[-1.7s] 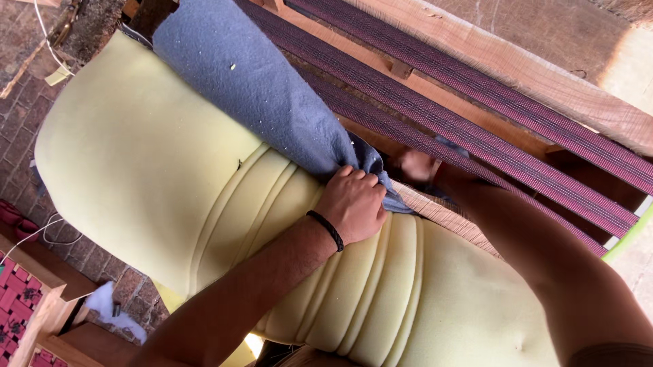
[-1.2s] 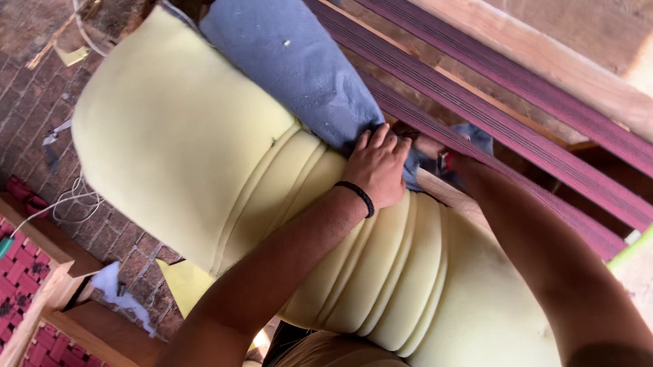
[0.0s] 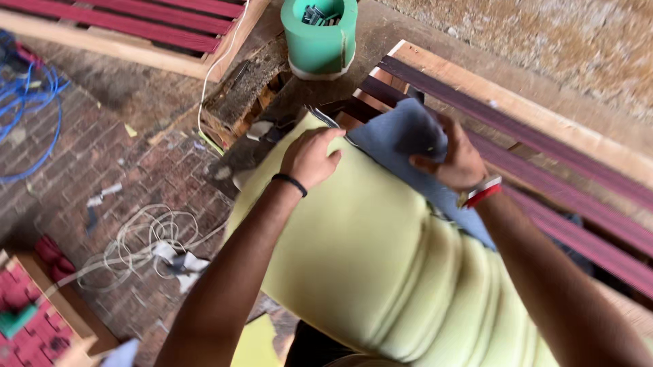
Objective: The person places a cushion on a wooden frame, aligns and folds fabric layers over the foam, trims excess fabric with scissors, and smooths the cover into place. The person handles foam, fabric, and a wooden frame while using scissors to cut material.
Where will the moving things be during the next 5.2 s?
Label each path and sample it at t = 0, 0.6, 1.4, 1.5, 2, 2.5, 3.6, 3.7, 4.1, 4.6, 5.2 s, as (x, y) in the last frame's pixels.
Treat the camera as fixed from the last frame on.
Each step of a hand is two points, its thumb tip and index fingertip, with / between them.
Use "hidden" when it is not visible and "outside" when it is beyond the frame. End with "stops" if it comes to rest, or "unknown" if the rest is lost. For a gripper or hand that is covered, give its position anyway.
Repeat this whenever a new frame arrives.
grey upholstery cover with yellow foam backing: (428, 285) (444, 280) (440, 285) (419, 280) (418, 265) (426, 307) (449, 359) (461, 363) outside outside outside
blue fabric flap: (423, 153) (448, 190) (460, 223) (447, 226) (458, 265) (461, 262) (530, 289) (542, 289) (504, 292) (480, 290) (490, 305)
left hand: (340, 151)/(341, 133) (342, 183)/(333, 178) (342, 196)/(333, 199) (340, 200)/(328, 204) (340, 204)/(332, 209) (349, 193)/(344, 194) (426, 251)/(421, 241) (428, 251)/(424, 240) (470, 302)/(497, 278) (471, 285)/(476, 289) (520, 319)/(521, 297)
right hand: (412, 164)/(438, 113) (397, 212)/(407, 192) (427, 212)/(428, 195) (395, 219)/(393, 205) (391, 251)/(381, 242) (378, 235)/(372, 221) (442, 255)/(443, 252) (472, 272)/(472, 255) (499, 314)/(515, 288) (481, 310)/(496, 319) (503, 326)/(516, 316)

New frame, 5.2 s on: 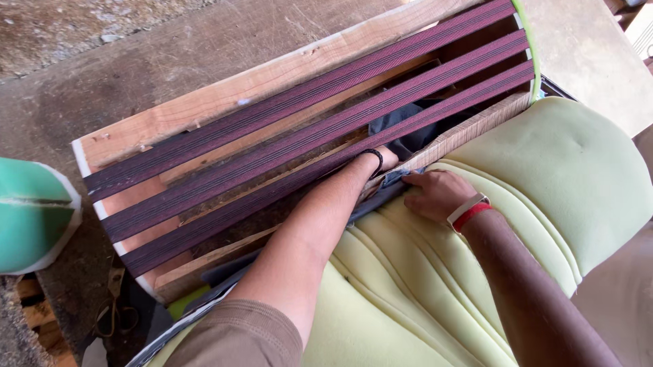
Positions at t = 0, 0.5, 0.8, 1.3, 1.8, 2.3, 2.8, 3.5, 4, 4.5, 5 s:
grey upholstery cover with yellow foam backing: (428, 270) (431, 271) (424, 274) (434, 267) (433, 261) (436, 254) (440, 249) (432, 243) (424, 242) (406, 243) (353, 269)
blue fabric flap: (388, 186) (383, 153) (384, 150) (375, 149) (377, 148) (366, 147) (364, 150) (359, 150) (349, 151) (339, 155) (322, 152)
left hand: (407, 166)/(392, 149) (377, 127)/(358, 121) (395, 171)/(384, 173) (330, 130)/(315, 117) (326, 164)/(314, 149) (318, 191)/(320, 189) (291, 172)/(285, 163) (278, 182)/(275, 182) (263, 187)/(261, 191) (245, 230)/(235, 211) (212, 266)/(203, 274)
right hand: (410, 201)/(407, 180) (401, 207)/(399, 183) (400, 205)/(394, 186) (387, 212)/(380, 189) (353, 231)/(350, 213) (333, 229)/(350, 216) (338, 234)/(335, 224) (271, 253)/(270, 237) (258, 243)/(257, 230) (250, 213)/(248, 215) (233, 222)/(216, 226)

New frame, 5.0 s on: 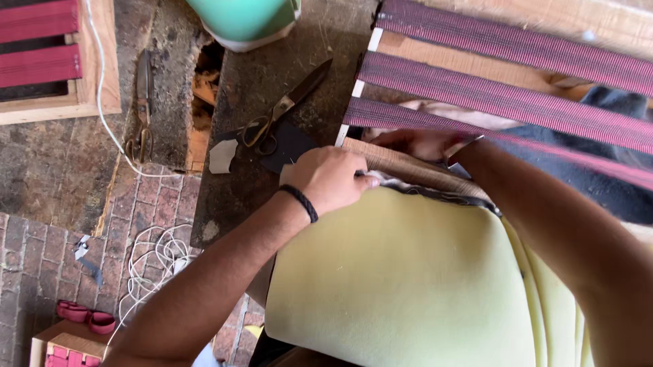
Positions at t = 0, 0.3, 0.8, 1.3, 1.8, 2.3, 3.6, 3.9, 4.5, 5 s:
grey upholstery cover with yellow foam backing: (500, 296) (465, 267) (462, 271) (463, 263) (464, 266) (540, 323) (544, 289) (529, 284) (531, 287) (525, 287)
blue fabric flap: (561, 163) (553, 147) (546, 147) (521, 144) (514, 143) (600, 173) (496, 132) (488, 124) (490, 156) (427, 141)
left hand: (375, 181)/(354, 179) (345, 167)/(332, 178) (341, 175)/(324, 180) (349, 179)/(327, 152) (383, 225)/(370, 193) (394, 226)/(378, 194) (547, 244)/(516, 234) (544, 244)/(512, 232) (546, 241)/(518, 227) (542, 242)/(512, 228)
right hand: (395, 150)/(375, 140) (386, 153)/(367, 142) (373, 152)/(358, 137) (366, 157)/(352, 138) (371, 163)/(358, 141) (449, 170)/(447, 135) (450, 191)/(426, 169) (438, 174)/(424, 165) (457, 138)/(451, 110) (447, 155)/(441, 153)

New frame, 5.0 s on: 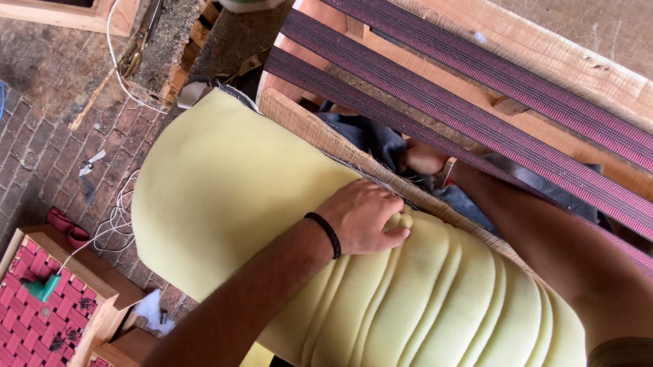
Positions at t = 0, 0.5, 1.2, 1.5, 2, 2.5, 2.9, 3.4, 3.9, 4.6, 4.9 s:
grey upholstery cover with yellow foam backing: (377, 275) (376, 269) (379, 261) (372, 252) (375, 252) (375, 252) (391, 307) (421, 321) (439, 325) outside (536, 324)
blue fabric flap: (383, 148) (375, 147) (354, 120) (407, 176) (335, 112) (324, 98) (396, 150) (406, 150) (429, 158) (542, 270) hidden
left hand: (403, 236)/(390, 222) (403, 239)/(393, 213) (404, 216)/(398, 206) (329, 177)/(320, 157) (329, 174)/(320, 161) (325, 165)/(319, 156) (332, 173)/(332, 162) (569, 355)/(522, 311) (538, 327)/(517, 310) outside (651, 225)/outside
right hand: (396, 165)/(395, 164) (386, 138)/(393, 126) (361, 158)/(364, 150) (345, 143)/(351, 132) (355, 147)/(355, 139) (338, 122)/(350, 104) (498, 225)/(509, 199) (520, 229)/(516, 203) (523, 175)/(540, 148) outside outside

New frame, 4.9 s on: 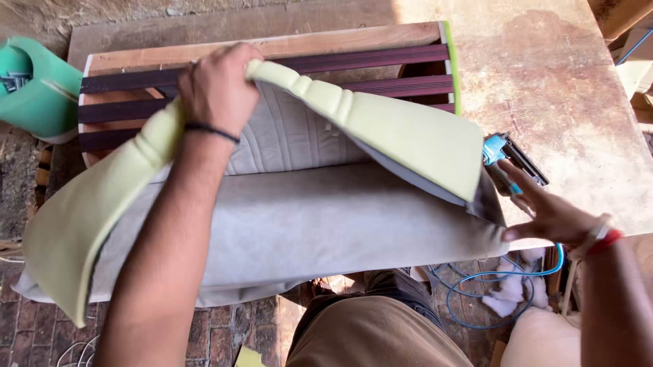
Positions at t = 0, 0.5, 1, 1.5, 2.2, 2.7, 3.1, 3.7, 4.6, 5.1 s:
grey upholstery cover with yellow foam backing: (276, 153) (292, 148) (270, 131) (255, 136) (255, 143) (259, 149) (250, 152) (203, 158) (172, 169) (210, 167)
left hand: (246, 73)/(257, 58) (391, 56)/(406, 48) (367, 26)/(363, 20) (363, 26)/(353, 32) (243, 180)/(230, 176) (232, 181)/(236, 181) (95, 185)/(85, 190) (97, 191)/(90, 192) (55, 245)/(57, 271) (78, 257)/(82, 280)
right hand: (500, 233)/(500, 157) (471, 67)/(464, 65) (425, 22)/(425, 29) (429, 20)/(433, 21) (313, 187)/(298, 160) (224, 183)/(236, 169) (194, 196)/(202, 181) (71, 211)/(93, 186) (146, 207)/(178, 186) (188, 197)/(206, 182)

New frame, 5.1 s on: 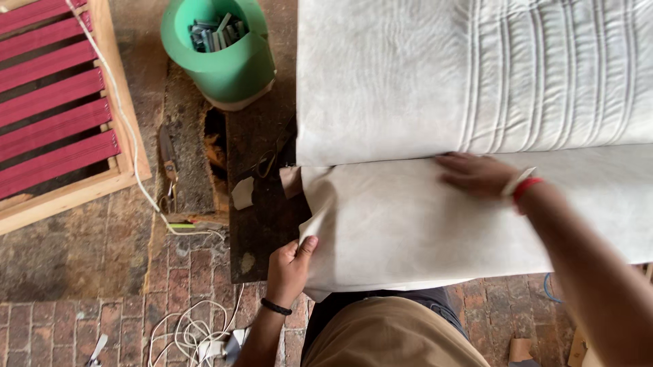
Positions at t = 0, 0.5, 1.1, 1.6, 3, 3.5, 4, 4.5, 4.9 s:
grey upholstery cover with yellow foam backing: (510, 143) (526, 146) (500, 134) (512, 140) (633, 127) (609, 169) (561, 149) (540, 189) (566, 149)
left hand: (313, 239)/(309, 262) (302, 185)/(292, 181) (567, 177)/(532, 152) (590, 162)/(557, 147) outside outside outside (590, 331)/(602, 325) (493, 315)/(483, 307)
right hand: (441, 176)/(437, 159) (526, 186)/(516, 172) (641, 158)/(626, 142) (617, 160)/(591, 150) outside/(645, 234) outside/(638, 262) (598, 63)/(569, 42) outside/(609, 132) outside/(631, 188)

